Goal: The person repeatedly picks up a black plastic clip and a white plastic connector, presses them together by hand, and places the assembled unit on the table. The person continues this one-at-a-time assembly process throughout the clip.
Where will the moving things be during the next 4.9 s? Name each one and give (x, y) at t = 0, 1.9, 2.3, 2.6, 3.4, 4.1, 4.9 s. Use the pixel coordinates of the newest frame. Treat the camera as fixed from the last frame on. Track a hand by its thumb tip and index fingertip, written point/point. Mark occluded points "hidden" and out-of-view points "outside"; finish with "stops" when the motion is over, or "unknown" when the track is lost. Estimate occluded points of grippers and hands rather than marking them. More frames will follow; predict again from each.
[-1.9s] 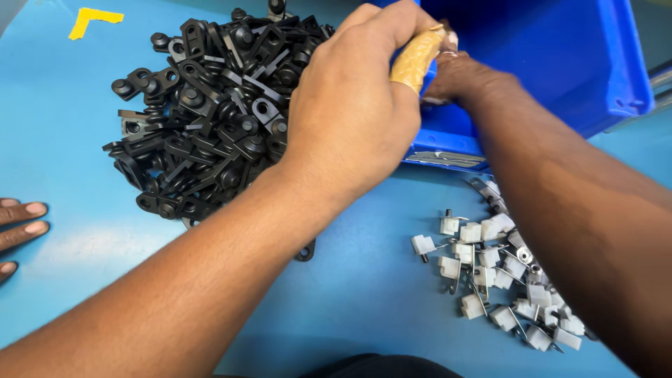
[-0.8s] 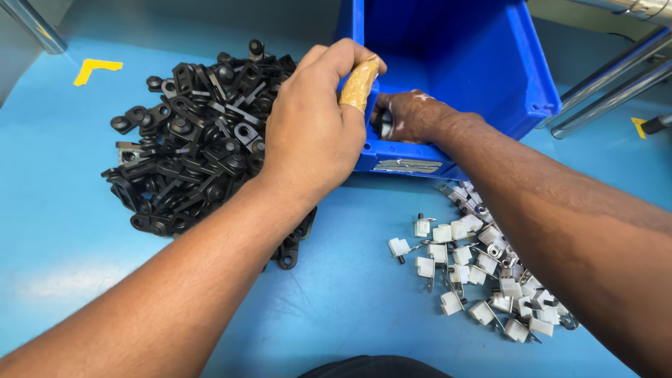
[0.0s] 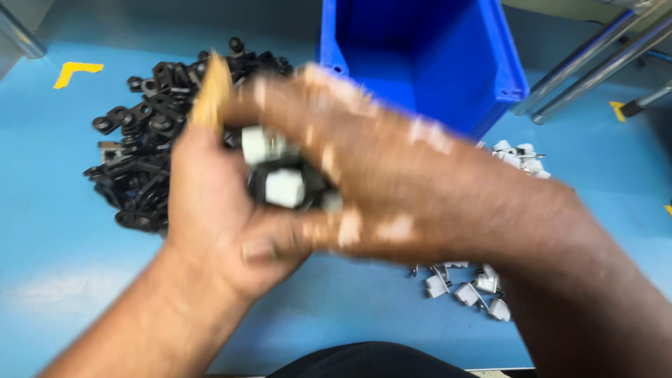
black plastic clip: hidden hidden hidden (297, 198) (398, 318) (395, 283) (444, 240)
white plastic connector: (383, 235) (383, 235) (382, 234) (383, 234) (426, 305) (429, 281) (503, 247)
right hand: (263, 240)/(234, 101) (441, 262)/(443, 242) (380, 246)/(382, 216) (383, 253)/(380, 228) (420, 322)/(415, 283) (424, 303)/(429, 269) (509, 264)/(495, 237)

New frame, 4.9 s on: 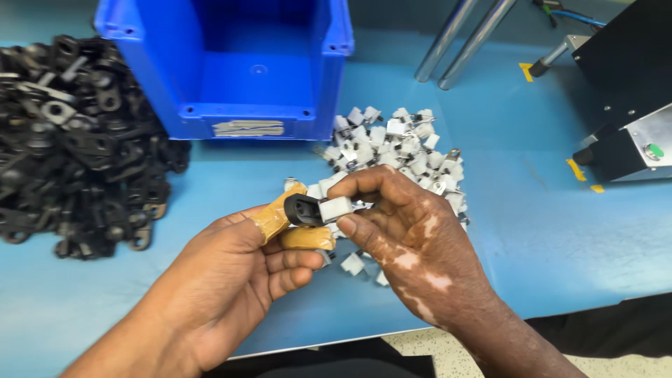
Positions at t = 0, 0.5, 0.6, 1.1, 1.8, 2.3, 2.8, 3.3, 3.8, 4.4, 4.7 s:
black plastic clip: (302, 210) (289, 196) (270, 203) (323, 199) (404, 199) (364, 188) (349, 188) (352, 197) (224, 153) (330, 184) hidden
white plastic connector: (335, 209) (310, 200) (288, 209) (350, 199) (450, 196) (399, 185) (382, 184) (356, 168) (219, 137) (362, 152) (350, 154)
left hand: (282, 223)/(315, 216) (261, 202)/(293, 206) (247, 209)/(281, 212) (306, 206)/(335, 205) (391, 204)/(416, 202) (352, 185)/(377, 189) (336, 187)/(361, 192) (322, 186)/(334, 164) (200, 151)/(220, 110) (319, 158)/(318, 122) (297, 157)/(295, 112)
right hand: (339, 225)/(333, 200) (308, 219)/(311, 192) (292, 227)/(296, 199) (360, 216)/(352, 189) (453, 212)/(441, 188) (406, 202)/(395, 176) (391, 202)/(379, 175) (361, 190)/(354, 156) (219, 163)/(241, 116) (339, 169)/(392, 138) (312, 165)/(364, 127)

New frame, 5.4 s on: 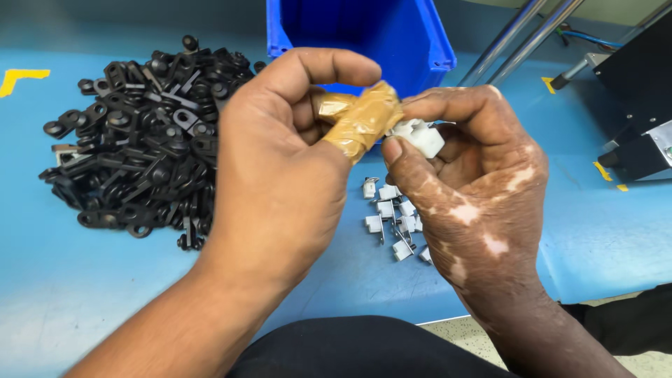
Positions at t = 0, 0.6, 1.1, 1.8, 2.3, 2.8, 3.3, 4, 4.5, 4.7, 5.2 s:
black plastic clip: hidden (396, 164) (233, 180) hidden hidden hidden hidden outside stops
white plastic connector: (420, 139) (394, 160) (248, 193) hidden hidden hidden hidden hidden hidden hidden hidden
black plastic clip: hidden hidden hidden hidden (296, 198) (330, 176) (320, 159) (355, 176) (373, 149) (356, 147) (353, 139)
white plastic connector: hidden hidden hidden (357, 199) (361, 167) (353, 153) (349, 159) (385, 135) (425, 130) (407, 126) (330, 140)
left hand: (383, 104)/(376, 55) (371, 131)/(376, 97) (213, 196)/(221, 169) (150, 125)/(119, 102) (287, 178)/(297, 157) (293, 176)/(320, 158) (293, 167)/(324, 171) (342, 146)/(346, 138) (361, 161)/(363, 121) (326, 148)/(325, 119) (284, 105)/(275, 48)
right hand: (388, 144)/(410, 109) (371, 185)/(421, 141) (321, 232)/(337, 170) (365, 203)/(354, 192) (360, 179)/(360, 153) (352, 175)/(360, 137) (352, 180)/(349, 147) (360, 166)/(396, 113) (419, 169)/(451, 130) (373, 156)/(391, 137) (293, 159)/(314, 125)

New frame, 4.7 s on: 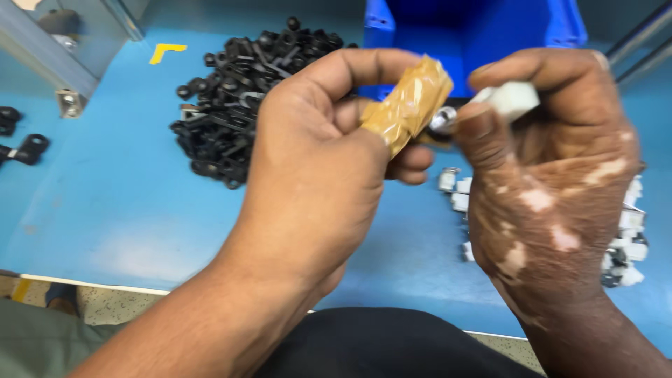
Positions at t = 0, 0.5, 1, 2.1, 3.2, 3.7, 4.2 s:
black plastic clip: (443, 123) (443, 113) (444, 101) hidden (38, 138) stops
white plastic connector: (508, 101) (426, 112) (455, 128) hidden (29, 154) stops
black plastic clip: hidden hidden hidden hidden (379, 173) (397, 175) (397, 169)
white plastic connector: hidden hidden hidden (468, 242) (372, 149) (375, 127) (375, 127)
left hand: (413, 112)/(417, 83) (379, 62)/(379, 4) (386, 127)/(402, 78) (91, 140)/(73, 124) (328, 147)/(359, 157) (347, 152)/(359, 119) (369, 141)/(380, 114)
right hand: (466, 120)/(490, 105) (378, 118)/(405, 85) (401, 151)/(466, 100) (461, 259)/(461, 242) (384, 172)/(396, 135) (385, 143)/(387, 115) (369, 153)/(410, 102)

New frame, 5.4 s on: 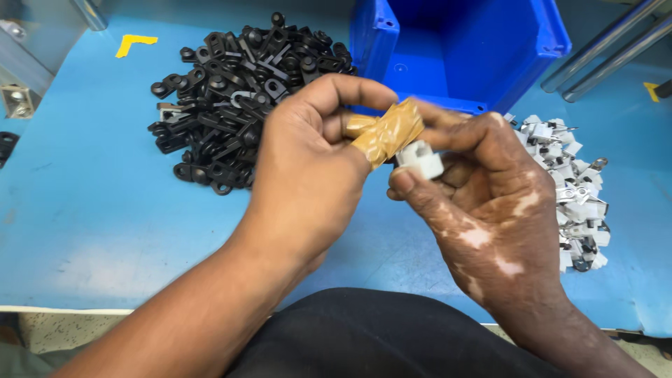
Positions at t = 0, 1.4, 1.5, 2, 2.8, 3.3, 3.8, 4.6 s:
black plastic clip: (397, 155) (365, 263) stops
white plastic connector: (420, 161) (355, 271) stops
black plastic clip: hidden hidden hidden (367, 174) (417, 106) (410, 136) (419, 119) (440, 82)
white plastic connector: hidden hidden hidden (416, 164) (434, 79) (444, 89) (489, 86) (455, 103)
left hand: (406, 126)/(406, 83) (291, 119)/(302, 97) (308, 112)/(310, 91) (341, 173)/(357, 155) (428, 102)/(424, 64) (399, 112)/(414, 67) (399, 112)/(402, 68) (412, 85)/(415, 32)
right hand: (399, 172)/(418, 136) (422, 194)/(438, 173) (429, 192)/(453, 163) (403, 167)/(400, 152) (433, 105)/(430, 84) (419, 112)/(465, 69) (441, 112)/(465, 96) (429, 128)/(475, 98)

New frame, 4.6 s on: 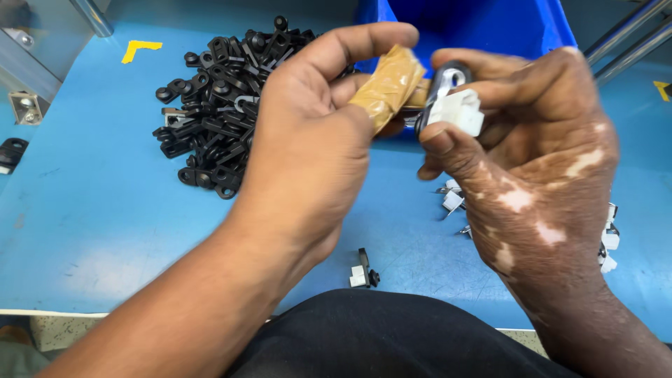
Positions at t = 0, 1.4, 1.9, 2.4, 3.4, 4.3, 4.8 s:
black plastic clip: (441, 92) (384, 246) stops
white plastic connector: (457, 112) (374, 251) stops
black plastic clip: hidden (340, 123) (381, 188) (391, 144) (419, 166) (439, 120) (451, 92)
white plastic connector: hidden (443, 206) (429, 165) (421, 148) (448, 123) (446, 120) (449, 131)
left hand: (414, 92)/(417, 38) (293, 131)/(322, 118) (370, 173)/(388, 155) (368, 144)/(398, 156) (412, 138)/(428, 98) (393, 102)/(389, 50) (407, 142)/(408, 95)
right hand: (431, 135)/(478, 104) (442, 223)/(433, 206) (433, 174)/(424, 148) (427, 165)/(431, 130) (438, 151)/(471, 114) (419, 130)/(438, 102) (419, 157)/(475, 128)

